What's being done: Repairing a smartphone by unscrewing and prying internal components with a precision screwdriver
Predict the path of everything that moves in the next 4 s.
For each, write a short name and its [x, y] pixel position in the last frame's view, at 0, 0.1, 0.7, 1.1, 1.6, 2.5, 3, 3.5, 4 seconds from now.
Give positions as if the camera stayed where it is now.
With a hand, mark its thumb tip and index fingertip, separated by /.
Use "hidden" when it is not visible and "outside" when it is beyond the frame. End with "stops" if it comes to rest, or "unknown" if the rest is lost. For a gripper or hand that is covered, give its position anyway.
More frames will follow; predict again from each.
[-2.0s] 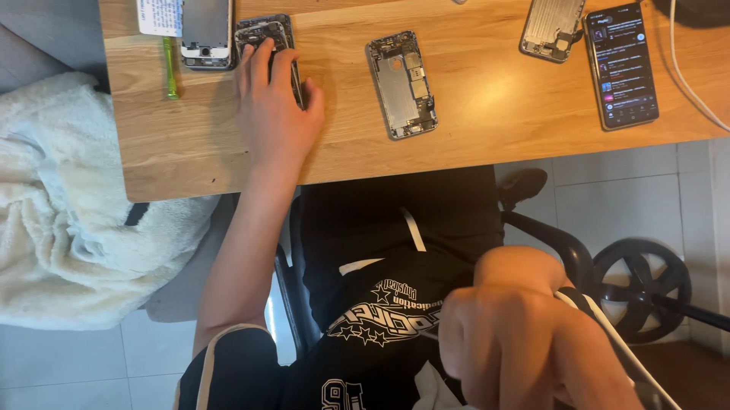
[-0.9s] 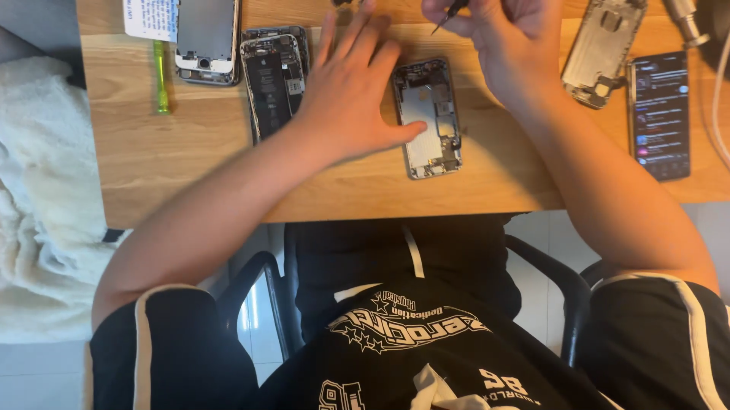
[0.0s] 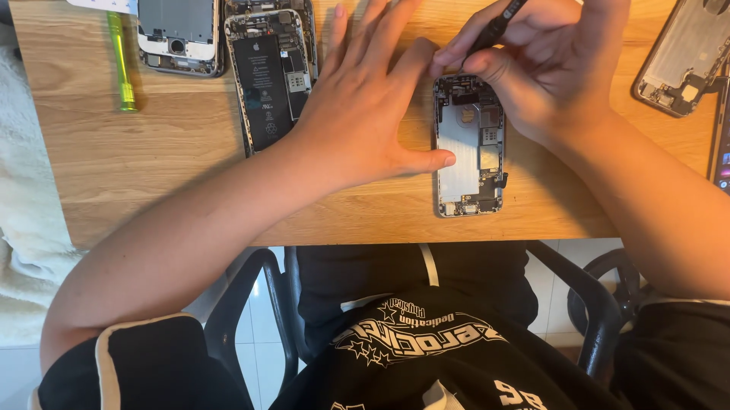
black precision screwdriver: [497, 27] [496, 28] [481, 52] [475, 58] [458, 66] [457, 63] [453, 73] [450, 79] [449, 88]
open phone chassis with logic board and no battery: [469, 146] [470, 146] [466, 150] [462, 150] [455, 154] [452, 157] stops
left hand: [451, 165]/[422, 72] [451, 165]/[423, 72] [446, 171]/[437, 83] [441, 175]/[441, 83] [438, 180]/[430, 88] [435, 159]/[415, 97] [434, 163]/[418, 91] [432, 167]/[416, 97] [433, 169]/[419, 93]
right hand: [471, 55]/outside [470, 57]/outside [480, 64]/[524, 22] [459, 83]/[508, 29] [459, 82]/[477, 43] [447, 85]/[480, 30] [444, 90]/[472, 38] [442, 96]/[472, 51] [450, 102]/[475, 69]

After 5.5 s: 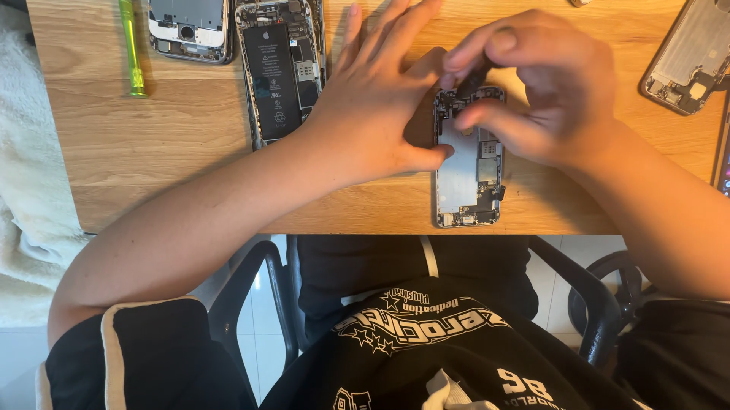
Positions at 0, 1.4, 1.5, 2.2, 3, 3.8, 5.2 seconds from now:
black precision screwdriver: [476, 76] [497, 61] [496, 62] [489, 90] [497, 81] [487, 76] [514, 49]
left hand: [448, 159]/[440, 85] [449, 171]/[435, 91] [449, 177]/[435, 90] [445, 185]/[443, 88] [443, 183]/[442, 92] [443, 184]/[443, 85] [446, 176]/[440, 104]
right hand: [469, 105]/[504, 50] [477, 91]/[531, 28] [475, 93]/[524, 33] [488, 103]/[519, 74] [498, 91]/[526, 60] [472, 95]/[511, 48] [497, 57]/[533, 7]

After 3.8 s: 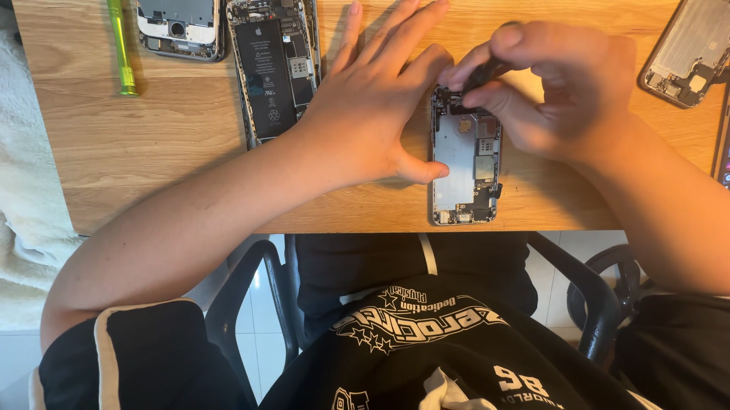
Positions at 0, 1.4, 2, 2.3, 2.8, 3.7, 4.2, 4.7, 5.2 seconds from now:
black precision screwdriver: [484, 71] [511, 42] [504, 59] [504, 65] [502, 67] [513, 36] [510, 35] [508, 35] [499, 61]
left hand: [441, 180]/[440, 80] [444, 173]/[437, 99] stops
right hand: [469, 89]/[508, 41] [494, 50]/outside [478, 72]/[535, 27] [499, 81]/[529, 43] [497, 64]/[526, 42] [488, 59]/[513, 51] [483, 56]/[511, 42] [478, 56]/[504, 45] [491, 72]/[529, 35]

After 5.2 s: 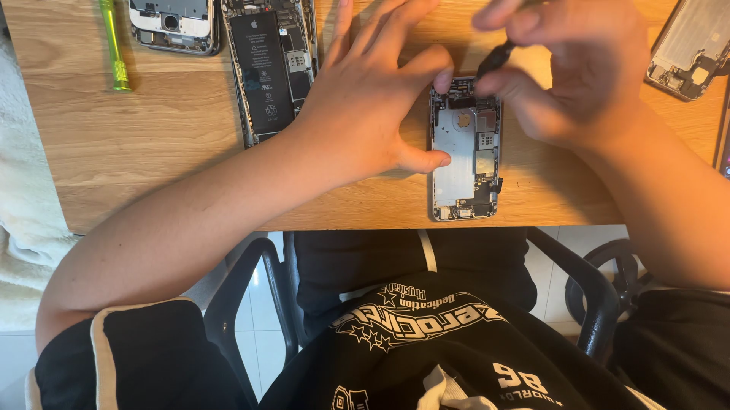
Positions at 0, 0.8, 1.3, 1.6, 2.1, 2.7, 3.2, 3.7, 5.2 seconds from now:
black precision screwdriver: [500, 54] [503, 38] [514, 40] [518, 37] [503, 31] [487, 33] [487, 63] [476, 56] [490, 32]
left hand: [447, 167]/[433, 92] [443, 165]/[432, 92] [460, 129]/[442, 93] [452, 118]/[440, 116] [446, 162]/[420, 63] [449, 169]/[424, 76] [447, 175]/[430, 73] [447, 178]/[429, 66] [447, 156]/[428, 77]
right hand: [491, 65]/[531, 26] [494, 46]/[496, 53] [504, 61]/outside [518, 47]/outside [493, 59]/outside [468, 51]/[515, 13] [455, 82]/[519, 37] [479, 71]/[510, 38] [474, 46]/[526, 17]

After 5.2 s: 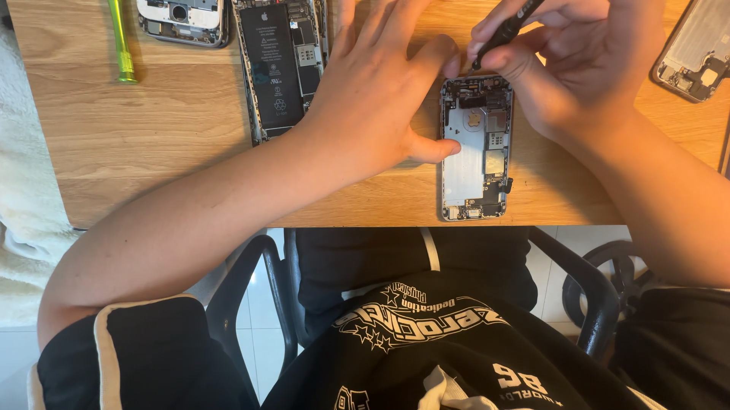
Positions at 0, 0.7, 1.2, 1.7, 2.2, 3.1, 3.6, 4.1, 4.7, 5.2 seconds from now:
black precision screwdriver: [508, 28] [492, 55] [504, 45] [503, 52] [506, 47] [506, 45] [501, 47] [495, 41] [498, 49] [504, 43]
right hand: [489, 43]/[546, 14] [462, 68]/[525, 18] [476, 59]/[540, 14] [459, 82]/[534, 29] [495, 41]/[545, 21] [507, 53]/[546, 20] [476, 64]/[536, 23] [463, 83]/[521, 10] [479, 67]/[535, 28] [501, 42]/[539, 13]

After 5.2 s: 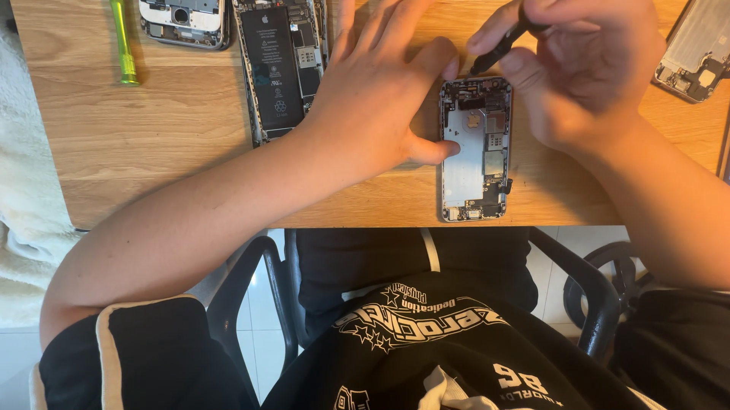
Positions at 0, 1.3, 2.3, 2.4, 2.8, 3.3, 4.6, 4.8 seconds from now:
black precision screwdriver: [503, 44] [505, 33] [521, 28] [521, 27] [492, 52] [487, 56] [488, 67] [485, 68]
left hand: [452, 155]/[442, 80] [454, 155]/[438, 79] [467, 146]/[455, 124] [464, 157]/[449, 101] [457, 167]/[435, 75] [459, 168]/[438, 73] stops
right hand: [500, 44]/[537, 15] [482, 47]/[545, 7] [532, 22]/outside [520, 38]/outside [471, 76]/[526, 24] [463, 80]/[520, 24] [476, 97]/[529, 42] [492, 79]/[522, 40]

